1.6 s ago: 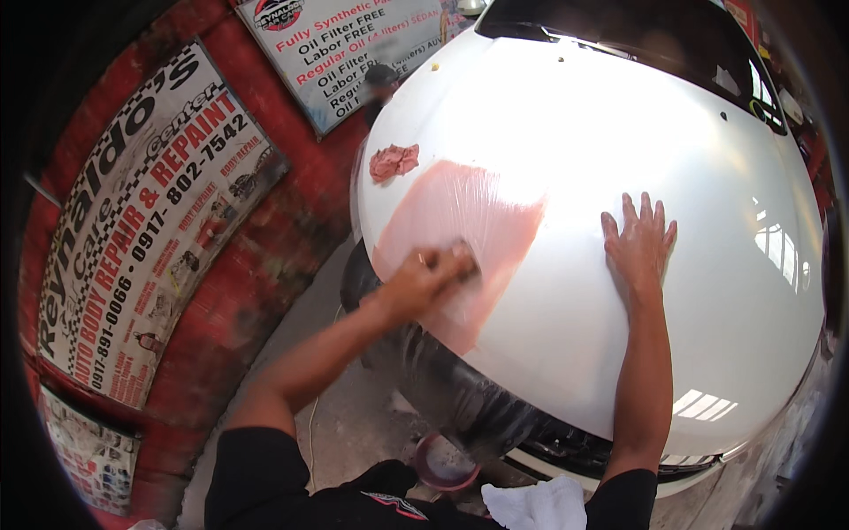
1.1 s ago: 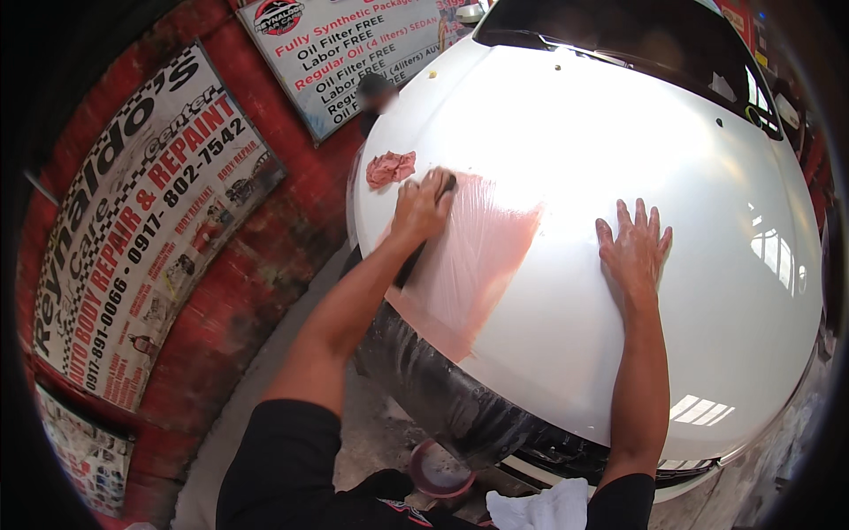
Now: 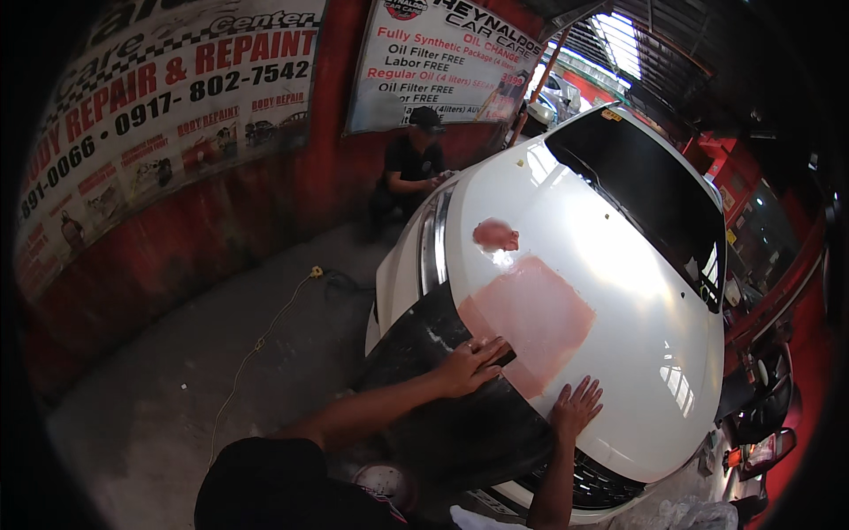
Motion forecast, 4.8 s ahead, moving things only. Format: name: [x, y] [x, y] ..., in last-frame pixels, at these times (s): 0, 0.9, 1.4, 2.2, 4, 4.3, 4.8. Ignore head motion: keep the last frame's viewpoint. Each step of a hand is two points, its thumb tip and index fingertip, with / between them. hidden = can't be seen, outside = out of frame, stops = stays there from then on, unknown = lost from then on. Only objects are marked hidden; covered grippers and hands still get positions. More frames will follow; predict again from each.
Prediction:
sanding block with black sandpaper: [495, 358] [406, 352] [387, 442] hidden hidden hidden [234, 467]
pink rag: [495, 236] [495, 236] [495, 236] [455, 260] [340, 275] [359, 275] [501, 263]
left hand: [494, 372]/[497, 339] [417, 358]/[409, 344] [492, 271]/[500, 253] [456, 286]/[468, 279] [347, 284]/[341, 289] [366, 282]/[361, 287] [498, 285]/[515, 264]
right hand: [568, 390]/[590, 380] [398, 365]/[415, 357] [413, 426]/[438, 433] [350, 421]/[374, 433] [293, 447]/[313, 465] [256, 451]/[272, 469] [223, 450]/[229, 467]

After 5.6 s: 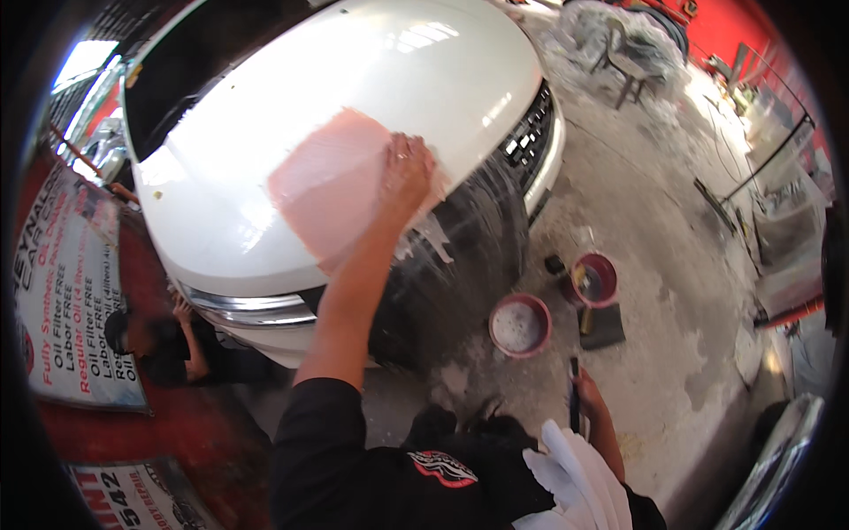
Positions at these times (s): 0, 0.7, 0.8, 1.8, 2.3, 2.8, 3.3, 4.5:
sanding block with black sandpaper: [574, 395] [536, 358] [526, 352] [563, 281] [401, 222] [385, 140] [335, 196] [350, 184]
pink rag: [414, 159] [520, 329] [513, 328] [520, 234] [266, 214] [262, 210] [262, 216] [256, 219]
left hand: [429, 155]/[420, 137] [521, 323]/[515, 325] [517, 319]/[512, 320] [532, 239]/[526, 227] [290, 224]/[272, 206] [283, 221]/[272, 206] [281, 222]/[272, 208] [282, 222]/[268, 215]
right hand: [571, 379]/[567, 367] [532, 340]/[532, 339] [524, 333]/[525, 332] [559, 256]/[559, 237] [396, 224]/[379, 198] [367, 128]/[358, 110] [327, 195]/[309, 183] [344, 195]/[317, 187]

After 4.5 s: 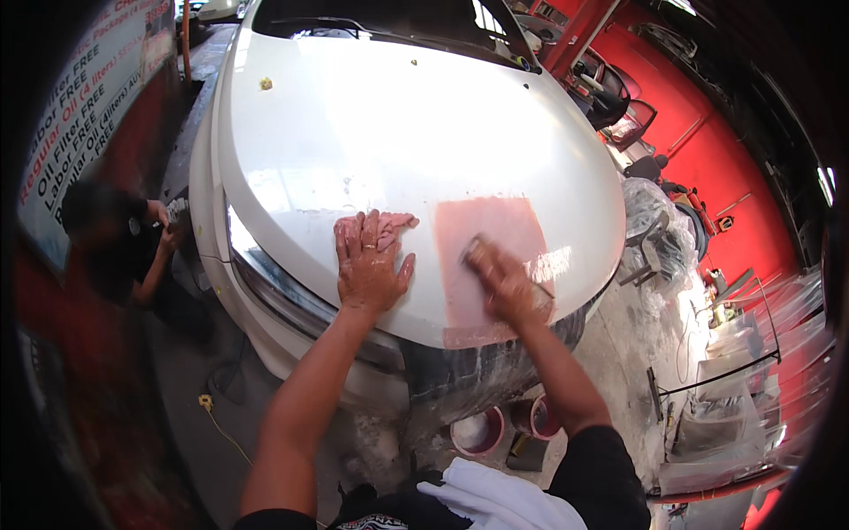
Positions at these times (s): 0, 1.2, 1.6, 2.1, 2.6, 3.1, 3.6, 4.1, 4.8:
sanding block with black sandpaper: [501, 276] [544, 275] [527, 291] [538, 258] [521, 281] [520, 326] [556, 280] [495, 312] [522, 263]
pink rag: [378, 228] [394, 228] [399, 228] [404, 227] [391, 232] [386, 231] [400, 231] [384, 228] [402, 229]
left hand: [410, 258]/[395, 235] [397, 245]/[403, 222] [447, 284]/[441, 244] [405, 252]/[424, 234] [400, 258]/[394, 236] [401, 255]/[394, 236] [414, 257]/[409, 235] [403, 253]/[396, 232] [422, 256]/[415, 239]
right hand: [483, 277]/[469, 253] [520, 249]/[529, 221] [504, 258]/[508, 239] [514, 243]/[525, 221] [507, 278]/[510, 252] [517, 322]/[520, 299] [554, 270]/[557, 249] [485, 304]/[493, 273] [503, 242]/[507, 216]

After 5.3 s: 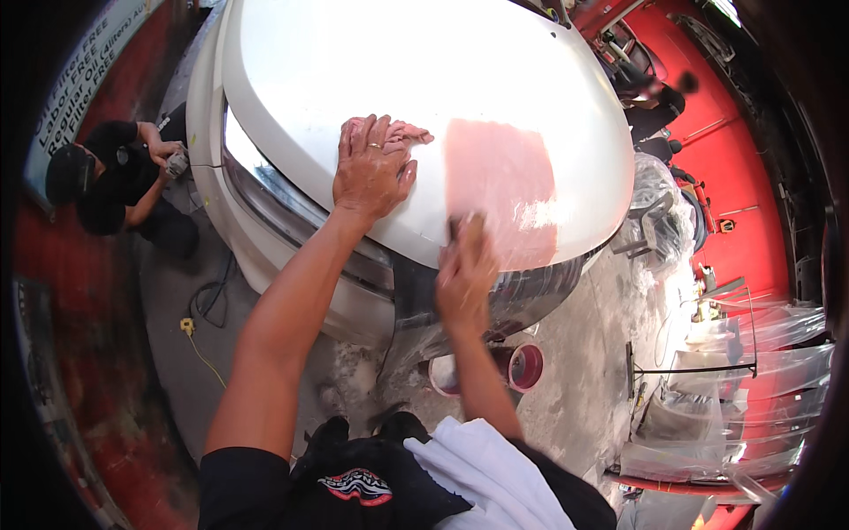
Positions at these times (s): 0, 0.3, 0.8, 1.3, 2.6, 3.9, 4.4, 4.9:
sanding block with black sandpaper: [464, 258] [541, 201] [520, 210] [482, 235] [532, 180] [523, 173] [499, 234] [517, 233]
pink rag: [394, 135] [414, 136] [395, 135] [391, 138] [412, 137] [412, 140] [388, 137] [388, 135]
left hand: [409, 164]/[403, 143] [429, 169]/[425, 145] [419, 169]/[410, 145] [413, 172]/[403, 154] [430, 166]/[426, 144] [430, 169]/[424, 148] [405, 162]/[399, 141] [398, 161]/[393, 134]
right hand: [460, 232]/[478, 200] [527, 181]/[541, 154] [507, 199]/[507, 176] [463, 233]/[459, 205] [509, 165]/[509, 139] [497, 163]/[491, 139] [480, 221]/[477, 195] [493, 214]/[491, 191]

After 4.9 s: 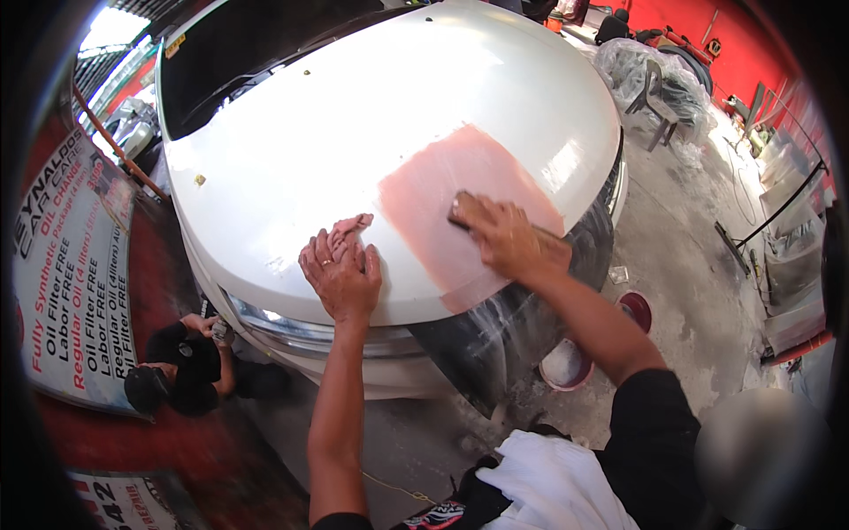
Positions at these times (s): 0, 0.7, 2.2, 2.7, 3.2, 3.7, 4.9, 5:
sanding block with black sandpaper: [509, 232] [521, 218] [478, 161] [509, 192] [500, 255] [489, 253] [525, 249] [527, 268]
pink rag: [345, 235] [351, 232] [365, 222] [360, 226] [345, 235] [354, 229] [347, 243] [347, 243]
left hand: [367, 248]/[348, 231] [374, 249]/[357, 230] [396, 239]/[381, 220] [389, 245]/[375, 235] [375, 249]/[360, 235] [387, 244]/[371, 232] [413, 250]/[389, 220] [431, 255]/[407, 224]
right hand: [477, 231]/[461, 213] [497, 208]/[481, 189] [452, 149]/[436, 125] [498, 191]/[483, 164] [493, 236]/[481, 210] [476, 237]/[448, 226] [493, 249]/[472, 230] [503, 267]/[482, 248]

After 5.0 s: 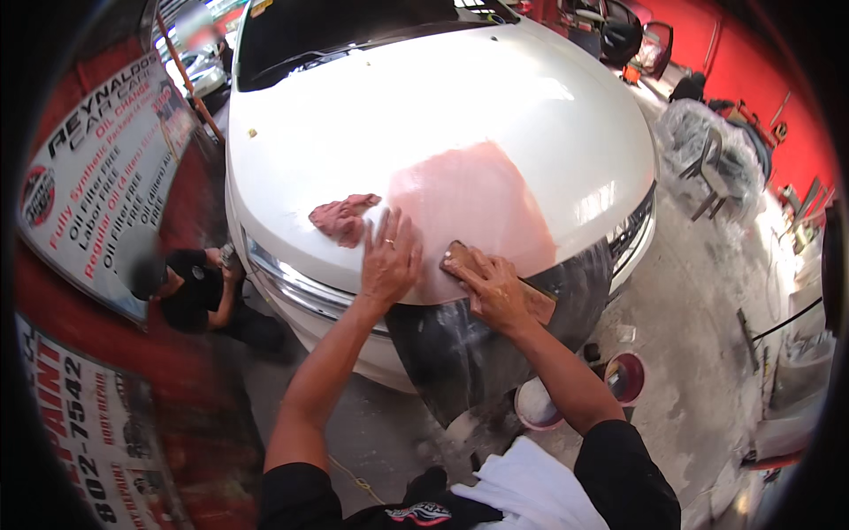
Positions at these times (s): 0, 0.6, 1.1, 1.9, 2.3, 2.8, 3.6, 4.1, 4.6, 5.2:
sanding block with black sandpaper: [499, 282] [562, 416] [542, 391] [614, 392] [633, 337] [654, 330] [653, 376] [672, 408] [576, 460] [552, 472]
pink rag: [342, 219] [342, 219] [342, 219] [342, 219] [342, 219] [342, 219] [338, 225] [471, 279] [548, 410] [521, 414]
left hand: [416, 249]/[401, 217] [518, 150]/[486, 122] [508, 265]/[493, 234] [443, 157]/[401, 150] [509, 220]/[469, 207] [548, 317]/[522, 307] [370, 216]/[355, 206] [488, 272]/[486, 262] [552, 409]/[546, 407] [530, 416]/[527, 412]
right hand: [478, 276]/[460, 253] [562, 425]/[568, 403] [545, 396]/[546, 376] [616, 391]/[618, 371] [632, 335]/[628, 314] [647, 308]/[638, 294] [661, 345]/[649, 340] [685, 372]/[666, 371] [590, 431]/[582, 430] [557, 452]/[552, 450]

